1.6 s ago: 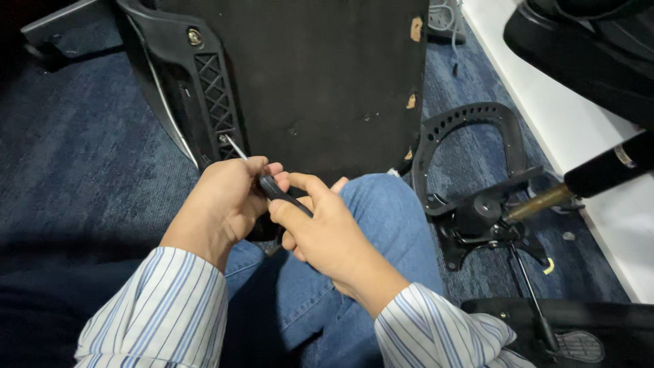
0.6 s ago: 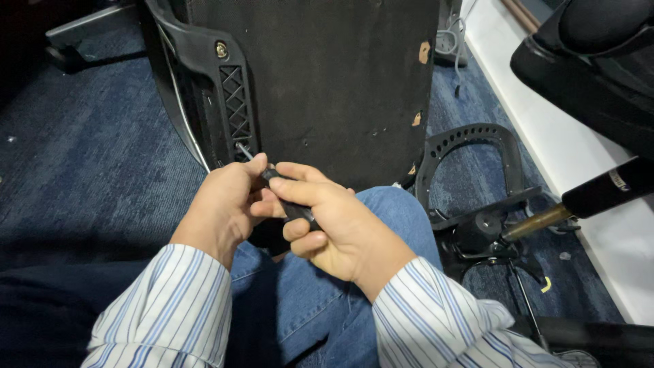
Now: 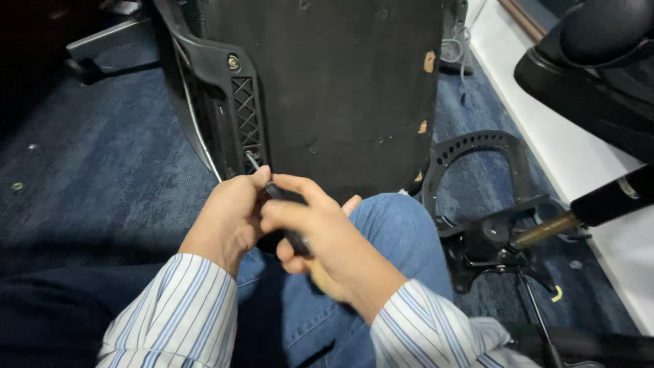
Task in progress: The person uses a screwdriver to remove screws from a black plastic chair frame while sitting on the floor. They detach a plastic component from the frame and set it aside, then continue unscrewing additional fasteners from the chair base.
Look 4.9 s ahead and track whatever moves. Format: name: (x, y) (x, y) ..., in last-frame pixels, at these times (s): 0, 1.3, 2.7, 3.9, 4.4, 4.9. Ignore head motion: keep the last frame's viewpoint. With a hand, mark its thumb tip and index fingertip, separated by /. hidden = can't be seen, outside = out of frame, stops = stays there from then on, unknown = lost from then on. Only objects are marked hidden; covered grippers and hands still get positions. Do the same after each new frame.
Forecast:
black-handled screwdriver: (276, 193) (270, 195) (267, 187) (288, 217) (293, 204) (293, 199)
black chair seat with attached armrest: (321, 100) (321, 100) (321, 100) (305, 96) (306, 92) (315, 93)
left hand: (263, 168)/(273, 180) (260, 169)/(275, 177) (262, 168)/(273, 176) (242, 129)/(224, 133) (242, 133)/(240, 136) (271, 189)/(284, 197)
right hand: (277, 215)/(276, 189) (264, 219)/(268, 185) (274, 232)/(261, 196) (288, 230)/(285, 207) (296, 232)/(293, 205) (297, 229)/(299, 200)

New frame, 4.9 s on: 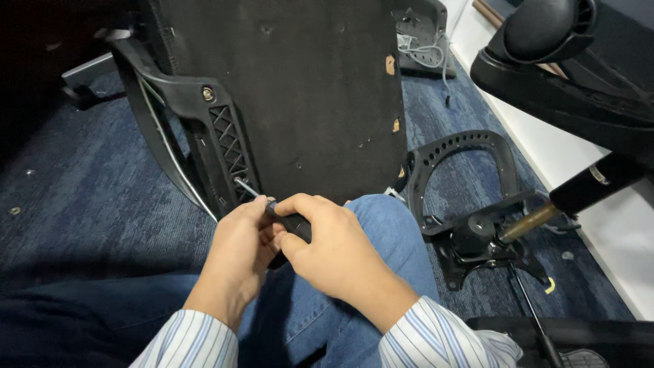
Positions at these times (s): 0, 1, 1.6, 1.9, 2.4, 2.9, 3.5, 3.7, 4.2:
black-handled screwdriver: (278, 211) (272, 219) (272, 215) (273, 215) (282, 231) (293, 246) (297, 246) (291, 247) (297, 243)
black chair seat with attached armrest: (288, 110) (288, 110) (288, 110) (288, 110) (291, 111) (313, 123) (308, 113) (306, 112) (301, 114)
left hand: (259, 202)/(271, 209) (262, 194)/(273, 206) (259, 191)/(267, 207) (234, 177)/(233, 199) (220, 109)/(218, 98) (242, 133)/(232, 116) (243, 156)/(222, 122) (243, 154)/(225, 120) (239, 154)/(219, 122)
right hand: (280, 238)/(281, 211) (269, 246)/(279, 223) (284, 228)/(277, 221) (295, 224)/(281, 215) (304, 249)/(290, 232) (302, 272)/(298, 247) (313, 273)/(309, 244) (301, 280)/(295, 252) (317, 264)/(304, 250)

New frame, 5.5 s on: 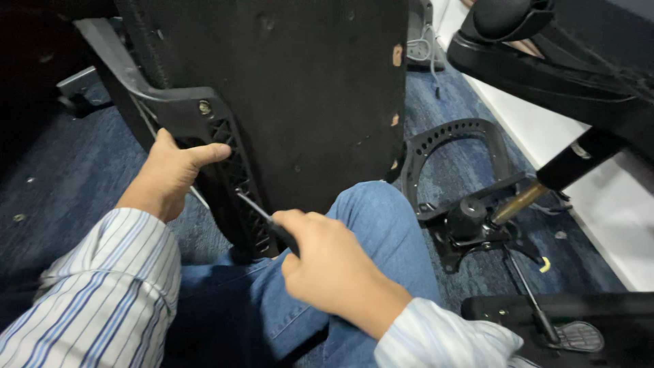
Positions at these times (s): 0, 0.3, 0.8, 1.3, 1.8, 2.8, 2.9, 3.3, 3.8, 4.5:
right hand: (289, 245)/(283, 207) (297, 230)/(280, 237) (304, 247)/(291, 232) (302, 246)/(284, 233) (294, 258)/(288, 233) (283, 259)/(280, 213) (288, 251)/(287, 220) (282, 247)/(282, 215) (284, 258)/(284, 221) (293, 253)/(287, 228)

